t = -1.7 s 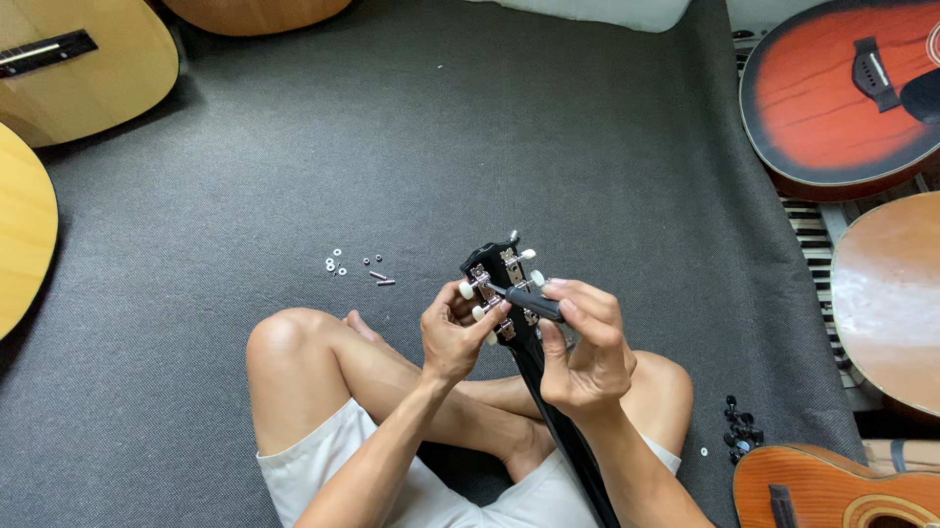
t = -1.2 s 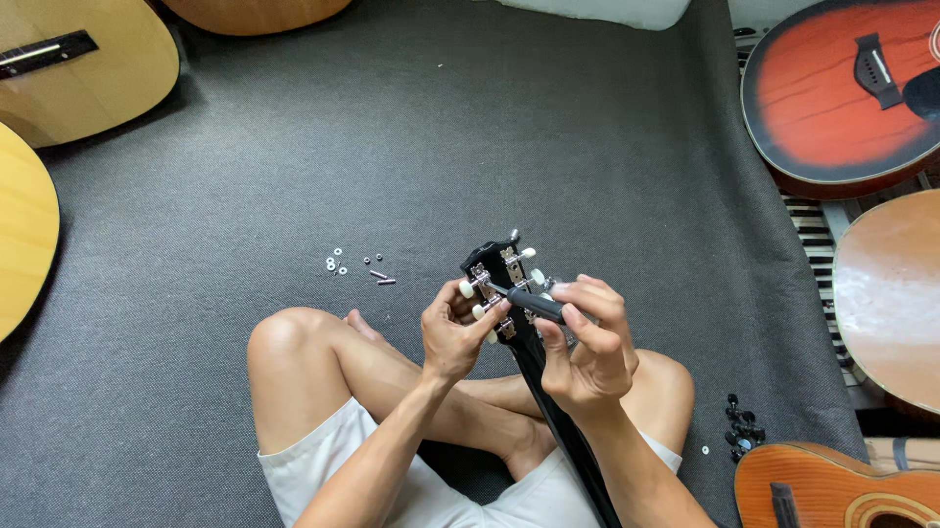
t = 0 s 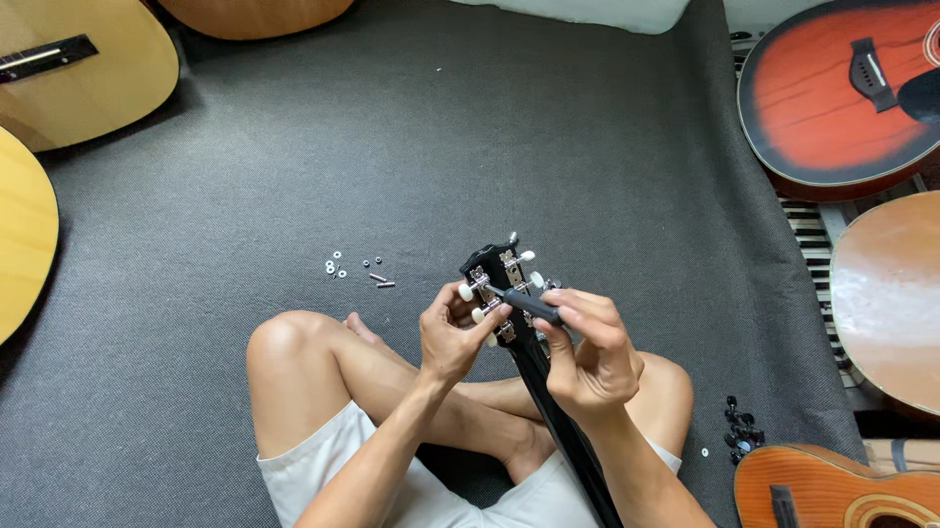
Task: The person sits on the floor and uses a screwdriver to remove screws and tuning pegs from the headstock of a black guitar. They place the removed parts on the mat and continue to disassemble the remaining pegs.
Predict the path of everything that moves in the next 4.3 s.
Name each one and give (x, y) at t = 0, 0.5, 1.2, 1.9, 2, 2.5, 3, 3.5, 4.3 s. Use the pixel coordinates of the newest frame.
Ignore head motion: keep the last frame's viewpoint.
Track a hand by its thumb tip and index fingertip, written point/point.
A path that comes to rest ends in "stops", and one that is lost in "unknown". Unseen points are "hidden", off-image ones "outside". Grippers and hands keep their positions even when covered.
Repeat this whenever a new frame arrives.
left hand: (508, 311)/(484, 289) (479, 297)/(478, 287) stops

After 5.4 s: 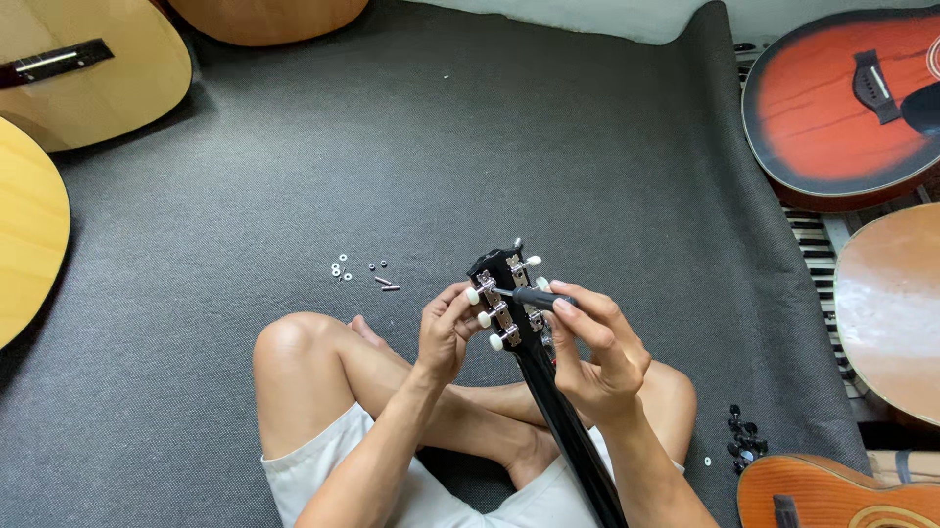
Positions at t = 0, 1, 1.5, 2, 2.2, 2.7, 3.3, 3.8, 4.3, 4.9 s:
black-handled screwdriver: (536, 298) (522, 300) (519, 313) (534, 314) (540, 308) (552, 310) (577, 315) (667, 286) (661, 317) (677, 312)
metal tuning post: hidden (465, 287) (435, 286) (407, 285) (402, 293) stops
small tuner gear with screw: (491, 286) (491, 286) (491, 286) (491, 286) (491, 286) (491, 291) (492, 297) (417, 238) (372, 254) (370, 257)
left hand: (467, 293)/(481, 286) (454, 280)/(463, 277) (396, 297)/(401, 295) (409, 289)/(411, 286) (465, 314)/(460, 296) (495, 292)/(499, 292) (492, 302)/(490, 292) (417, 242)/(413, 237) (365, 254)/(372, 252) (358, 253)/(361, 231)
right hand: (546, 311)/(551, 303) (544, 313)/(549, 309) (547, 316)/(556, 314) (548, 318)/(553, 314) (549, 319)/(553, 313) (553, 321)/(558, 316) (571, 323)/(587, 317) (678, 298)/(709, 296) (688, 325)/(708, 315) (705, 327)/(729, 315)

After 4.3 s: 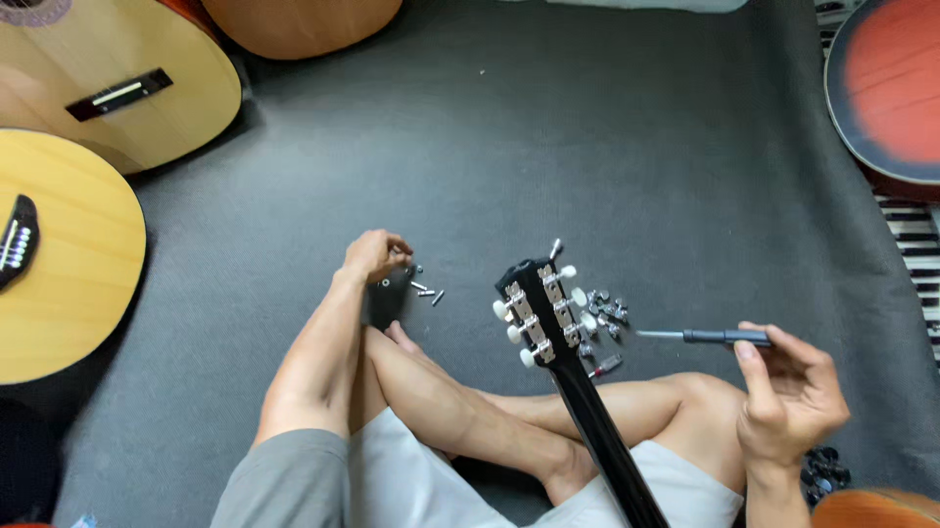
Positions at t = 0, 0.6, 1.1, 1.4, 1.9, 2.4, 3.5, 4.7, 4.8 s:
black-handled screwdriver: (708, 336) (731, 328) (683, 315) (679, 327) (670, 341) stops
small red-handled screwdriver: (605, 367) (605, 367) (605, 367) (605, 367) (605, 367) (647, 349) (547, 300) (524, 294) (520, 297)
left hand: (403, 257)/(410, 254) (396, 256)/(400, 234) (455, 241)/(463, 247) (464, 282)/(494, 272) (523, 305)/(510, 268) (529, 313)/(521, 297) (506, 281)/(516, 276) stops
right hand: (745, 342)/(769, 332) (768, 342)/(799, 329) (700, 329)/(710, 318) (687, 352)/(687, 337) (617, 370)/(614, 362) (662, 362)/(651, 339) (553, 303)/(535, 301) (550, 300)/(529, 300) (550, 308)/(528, 304)

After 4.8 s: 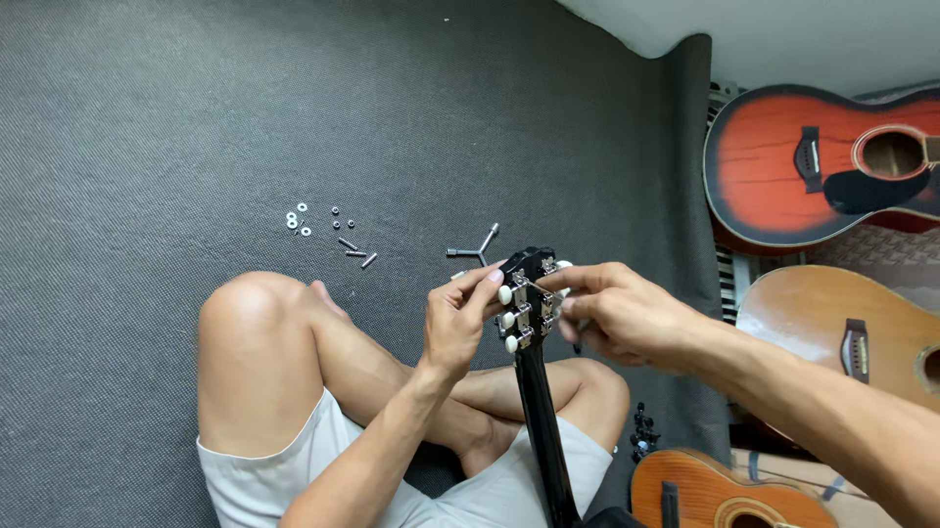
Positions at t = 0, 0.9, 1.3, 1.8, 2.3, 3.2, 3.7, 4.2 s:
left hand: (500, 272)/(510, 261) (496, 280)/(503, 262) (515, 296)/(504, 262) (519, 298)/(508, 262) (529, 292)/(531, 272) (525, 291)/(504, 250) (524, 290)/(520, 263) (519, 294)/(518, 269)
right hand: (569, 308)/(532, 298) (556, 297)/(536, 286) (556, 315)/(535, 293) (567, 297)/(578, 283) (582, 309)/(613, 309) (594, 306)/(624, 303) (573, 290)/(551, 292) (563, 295)/(541, 296)

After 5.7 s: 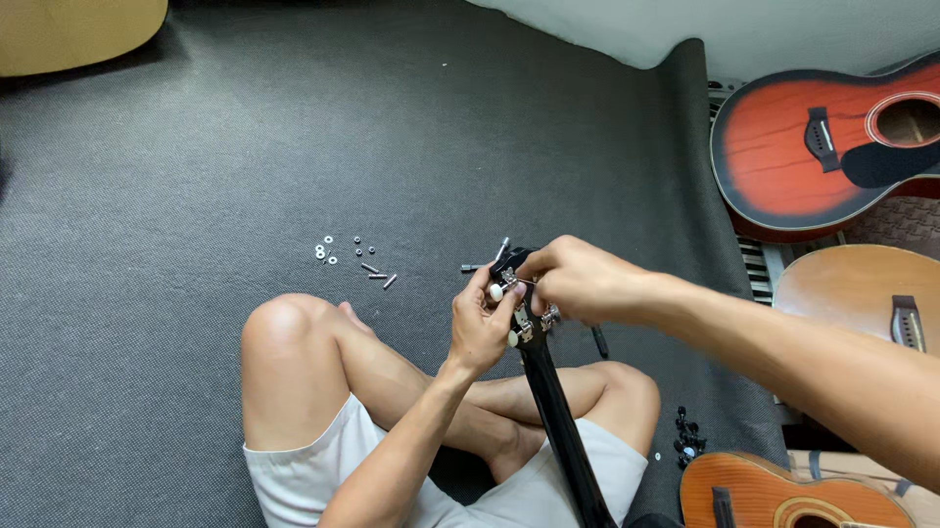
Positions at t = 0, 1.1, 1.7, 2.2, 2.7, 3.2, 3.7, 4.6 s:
small red-handled screwdriver: (532, 285) hidden (554, 294) (577, 291) (588, 296) stops
black guitar: (540, 371) (537, 372) (546, 367) (551, 372) (547, 376) (534, 339) (538, 348) (549, 347)
left hand: (515, 289)/(513, 263) (513, 287)/(510, 265) (514, 291)/(511, 270) (512, 290)/(513, 272) (507, 292)/(507, 273) (507, 296)/(507, 277) (508, 296)/(509, 276) (520, 282)/(524, 283)
right hand: (547, 295)/(523, 285) (545, 313)/(536, 303) (549, 302)/(560, 274) (569, 296)/(598, 293) (585, 302)/(608, 298) (585, 315)/(611, 312) (595, 305)/(614, 303) (586, 309)/(604, 301)

